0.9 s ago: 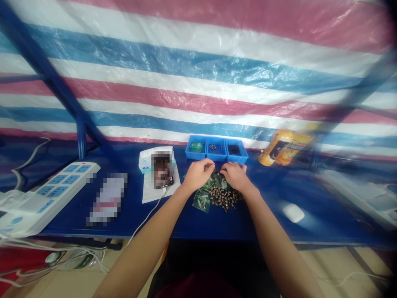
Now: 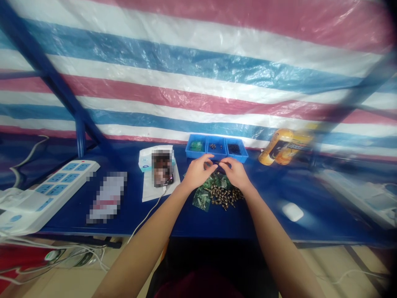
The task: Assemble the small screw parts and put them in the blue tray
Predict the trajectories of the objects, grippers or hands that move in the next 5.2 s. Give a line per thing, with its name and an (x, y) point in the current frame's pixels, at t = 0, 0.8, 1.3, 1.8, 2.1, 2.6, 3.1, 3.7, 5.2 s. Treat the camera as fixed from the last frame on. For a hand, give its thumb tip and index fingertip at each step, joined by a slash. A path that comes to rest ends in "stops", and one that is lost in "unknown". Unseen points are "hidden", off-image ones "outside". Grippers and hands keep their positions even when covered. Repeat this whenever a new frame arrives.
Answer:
small brass screw part: (219, 163) (216, 165) (215, 164) (214, 163) (217, 164) (233, 156) (225, 155) hidden hidden
left hand: (217, 167)/(216, 158) (217, 166)/(216, 164) (216, 164)/(214, 163) (214, 163)/(213, 163) (215, 163)/(213, 163) (216, 163)/(212, 163) (212, 160)/(210, 161) (213, 162)/(211, 162) (216, 166)/(213, 165)
right hand: (221, 164)/(219, 165) (216, 166)/(215, 166) (216, 167)/(214, 165) (216, 166)/(213, 164) (218, 164)/(217, 165) (234, 153)/(231, 158) (226, 155)/(223, 154) (218, 147)/(214, 147) (219, 166)/(213, 165)

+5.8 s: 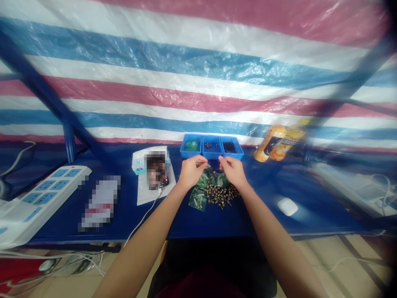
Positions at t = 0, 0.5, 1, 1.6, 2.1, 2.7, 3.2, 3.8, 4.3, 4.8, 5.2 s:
left hand: (207, 165)/(208, 164) (206, 164)/(207, 163) (211, 165)/(210, 165) (210, 164)/(211, 166) (213, 166)/(214, 164) (200, 166)/(205, 164) (201, 172)/(207, 170) (203, 168)/(208, 166) stops
right hand: (220, 158)/(222, 169) (225, 156)/(225, 155) (211, 169)/(209, 168) (218, 163)/(223, 170) (216, 161)/(221, 172) (220, 168)/(215, 167) (215, 173)/(213, 175) (219, 163)/(214, 164) (216, 165)/(224, 174) (222, 157)/(222, 154) (215, 173)/(215, 172)

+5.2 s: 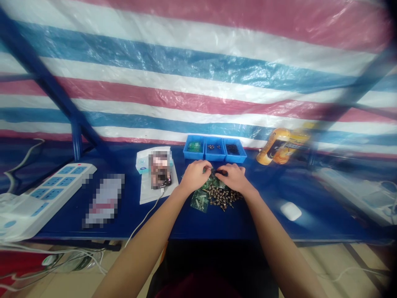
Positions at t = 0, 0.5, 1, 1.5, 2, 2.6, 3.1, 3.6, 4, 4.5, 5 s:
right hand: (217, 174)/(217, 173) (217, 175)/(216, 177) (219, 173)/(216, 175) (218, 170)/(215, 170) (217, 166)/(218, 166) (229, 155)/(229, 159) (221, 170)/(221, 170) (224, 169)/(222, 172) (221, 171)/(219, 174) (216, 167)/(215, 165) (217, 165)/(215, 165)

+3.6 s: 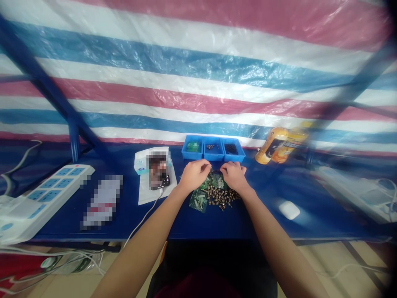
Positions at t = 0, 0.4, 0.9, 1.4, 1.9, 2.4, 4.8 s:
right hand: (223, 169)/(221, 171) (220, 170)/(218, 173) (215, 167)/(214, 165) (216, 164)/(214, 165) (217, 162)/(217, 172) (225, 159)/(226, 158) unknown

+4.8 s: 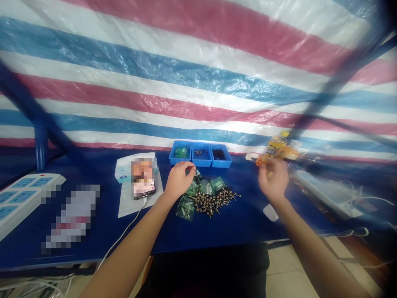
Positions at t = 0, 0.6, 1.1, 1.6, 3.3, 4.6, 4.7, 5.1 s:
orange drink bottle with dark label: hidden (271, 154) (271, 154) (271, 154) (269, 154) (254, 153) stops
small brass screw part: (239, 195) (239, 195) (239, 195) (239, 195) (239, 195) (235, 193) (236, 194) (223, 165)

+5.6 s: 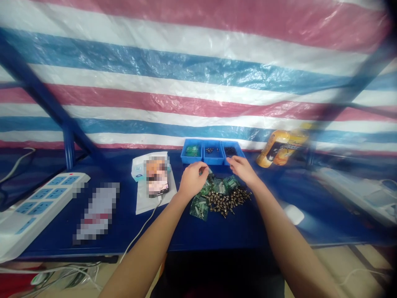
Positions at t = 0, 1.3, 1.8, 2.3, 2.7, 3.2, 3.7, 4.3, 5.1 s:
small brass screw part: (228, 160) (215, 170) (217, 167) (216, 170) (223, 160) hidden hidden hidden hidden
left hand: (206, 169)/(209, 171) (214, 173)/(215, 172) (214, 170)/(215, 171) (212, 169)/(213, 172) (209, 169)/(211, 171) (205, 169)/(207, 170) (208, 169)/(210, 170) (213, 170)/(215, 170) (210, 165)/(211, 168)
right hand: (227, 157)/(233, 166) (215, 170)/(216, 174) (217, 168)/(217, 172) (216, 169)/(225, 177) (224, 160)/(223, 161) (225, 178)/(218, 178) (221, 173)/(220, 175) (217, 168)/(216, 174) (227, 162)/(228, 161)

